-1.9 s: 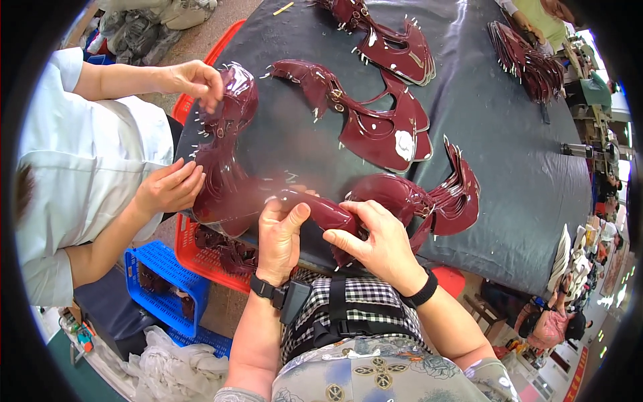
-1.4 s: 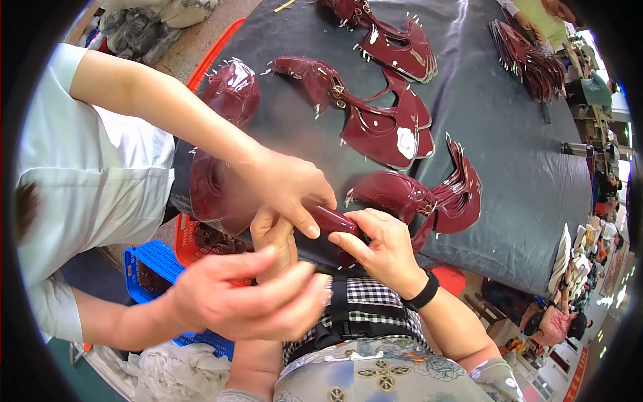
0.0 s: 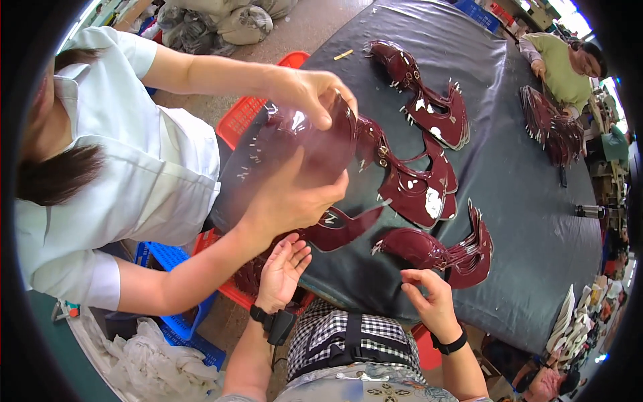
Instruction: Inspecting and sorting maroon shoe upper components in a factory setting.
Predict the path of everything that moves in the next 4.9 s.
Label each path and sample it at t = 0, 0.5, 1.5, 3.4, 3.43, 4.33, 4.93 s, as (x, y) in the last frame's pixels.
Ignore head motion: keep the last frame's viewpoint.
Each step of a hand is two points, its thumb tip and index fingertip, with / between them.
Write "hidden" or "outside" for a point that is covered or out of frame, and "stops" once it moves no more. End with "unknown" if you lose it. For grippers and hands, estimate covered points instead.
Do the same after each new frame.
left hand: (283, 244)/(294, 235) (300, 246)/(306, 239) (300, 251)/(303, 244) (316, 257)/(320, 251) (317, 258)/(321, 252) (313, 218)/(318, 206) (350, 182)/(348, 172)
right hand: (404, 288)/(404, 274) (395, 304)/(394, 293) (385, 315)/(384, 307) (394, 315)/(393, 306) (395, 316)/(393, 307) (451, 233)/(457, 201) (439, 175)/(444, 162)

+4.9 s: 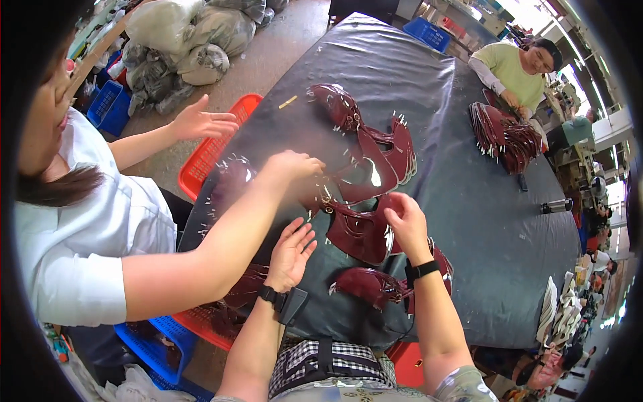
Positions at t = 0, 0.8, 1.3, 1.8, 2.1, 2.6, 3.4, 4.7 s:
maroon patent shoe upper: (352, 183) (325, 193) (326, 208) (324, 194) stops
maroon patent shoe upper: (378, 288) (378, 288) (378, 288) (378, 288) (365, 282) (404, 289) (355, 352) (303, 311)
left hand: (301, 230)/(299, 220) (301, 183)/(298, 179) (309, 190)/(302, 177) (311, 281)/(312, 276) (322, 310)/(325, 306) (347, 319)/(349, 307) (352, 382)/(347, 309) (283, 316)/(290, 284)
right hand: (386, 212)/(390, 198) (364, 208)/(371, 202) (350, 224)/(344, 204) (379, 299)/(392, 264) (365, 300)/(381, 265) (405, 310)/(426, 275) (357, 377)/(382, 330) (307, 331)/(323, 302)

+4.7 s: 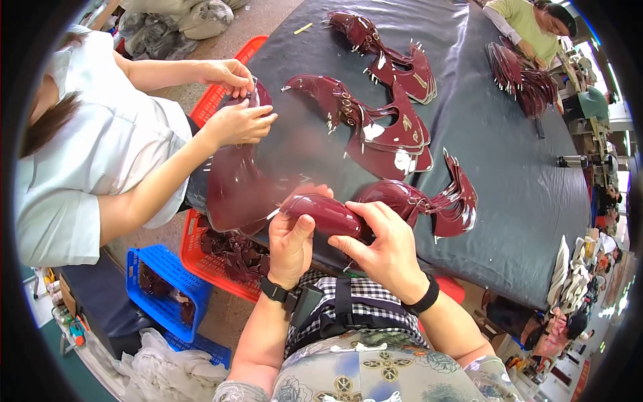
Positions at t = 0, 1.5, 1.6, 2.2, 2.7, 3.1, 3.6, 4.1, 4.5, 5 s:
maroon patent shoe upper: (330, 216) (340, 192) (340, 190) (358, 189) (578, 215) (429, 54) (323, 89) (361, 129) (358, 132) (357, 135)
left hand: (308, 219)/(314, 187) (318, 178)/(318, 173) (319, 176)/(320, 172) (341, 165)/(344, 169) (395, 158)/(404, 150) (345, 148)/(353, 145) (307, 116)/(306, 110) (335, 115)/(334, 94) (334, 114)/(335, 101) (322, 112)/(326, 107)
right hand: (334, 242)/(351, 206) (341, 206)/(360, 204) (342, 205)/(362, 204) (358, 205)/(373, 205) (542, 199)/(524, 185) (430, 70)/(430, 44) (334, 105)/(339, 71) (367, 154)/(374, 115) (362, 150)/(369, 126) (358, 152)/(368, 122)

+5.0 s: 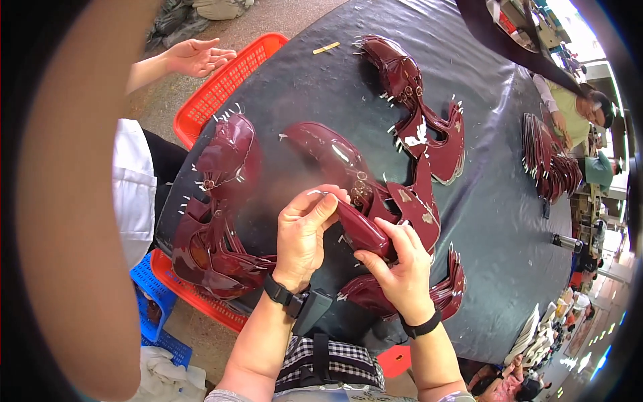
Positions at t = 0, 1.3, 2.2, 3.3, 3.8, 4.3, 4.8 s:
maroon patent shoe upper: (363, 230) (341, 160) (325, 158) (329, 159) (344, 170) stops
left hand: (327, 197)/(333, 188) (295, 162)/(283, 134) (302, 151)/(305, 143) (312, 141)/(297, 134) (301, 156)/(294, 150) (327, 308)/(331, 300) (334, 318)/(337, 306)
right hand: (359, 256)/(381, 222) (360, 193)/(372, 148) (353, 186)/(354, 152) (337, 177)/(341, 133) (390, 194)/(399, 149) (401, 335)/(421, 315) (381, 311)/(404, 284)

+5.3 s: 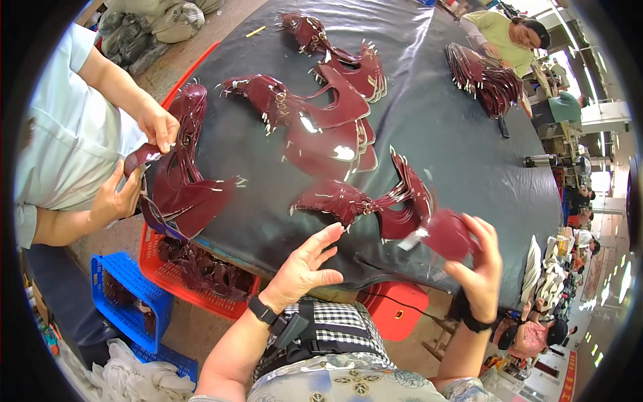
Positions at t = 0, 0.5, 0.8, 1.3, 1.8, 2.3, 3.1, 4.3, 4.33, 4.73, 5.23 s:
maroon patent shoe upper: (447, 235) (325, 249) (292, 249) (273, 247) (291, 241) (293, 248) (280, 223) (352, 92) (339, 93) (301, 97) (342, 82)
left hand: (343, 280)/(336, 223) (316, 291)/(313, 206) (276, 278)/(275, 206) (258, 271)/(256, 205) (273, 251)/(269, 209) (267, 243)/(272, 227) (252, 211)/(258, 210) (302, 72)/(329, 69) (284, 64)/(310, 61) (252, 94)/(266, 87) (301, 80)/(313, 69)
right hand: (440, 268)/(463, 216) (331, 288)/(358, 227) (303, 286)/(323, 225) (287, 283)/(305, 223) (297, 272)/(317, 218) (297, 271)/(315, 230) (286, 242)/(302, 221) (447, 72)/(406, 75) (447, 48)/(390, 62) (297, 119)/(314, 68) (345, 118)/(369, 69)

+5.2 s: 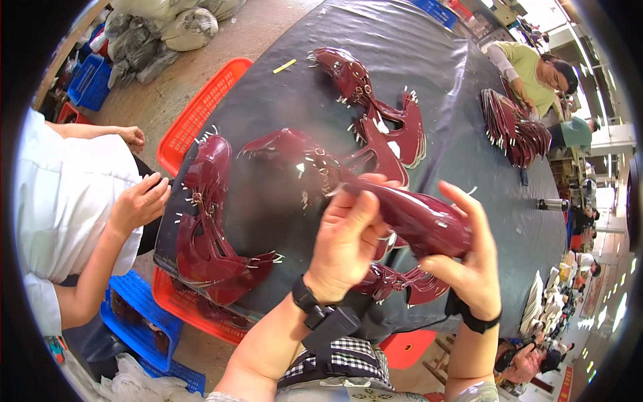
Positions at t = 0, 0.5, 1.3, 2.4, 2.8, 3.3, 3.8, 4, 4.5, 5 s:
maroon patent shoe upper: (420, 221) (355, 158) (282, 154) (315, 169) stops
maroon patent shoe upper: (384, 282) (384, 282) (384, 282) (377, 286) (387, 352) (357, 358) (336, 347) (330, 343) (322, 334) (321, 324)
left hand: (369, 197)/(378, 173) (297, 140)/(299, 122) (253, 148)/(255, 146) (329, 321)/(328, 305) (383, 389)/(384, 314) (355, 386)/(345, 323) (328, 362)/(320, 315) (317, 353)/(311, 316) (296, 327)/(297, 317) (287, 311)/(291, 308)
right hand: (418, 264)/(443, 190) (375, 174)/(385, 133) (297, 153)/(301, 124) (386, 310)/(409, 271) (377, 377)/(411, 328) (354, 385)/(385, 332) (340, 372)/(361, 322) (333, 366)/(354, 319) (323, 355)/(343, 323) (324, 342)/(339, 325)

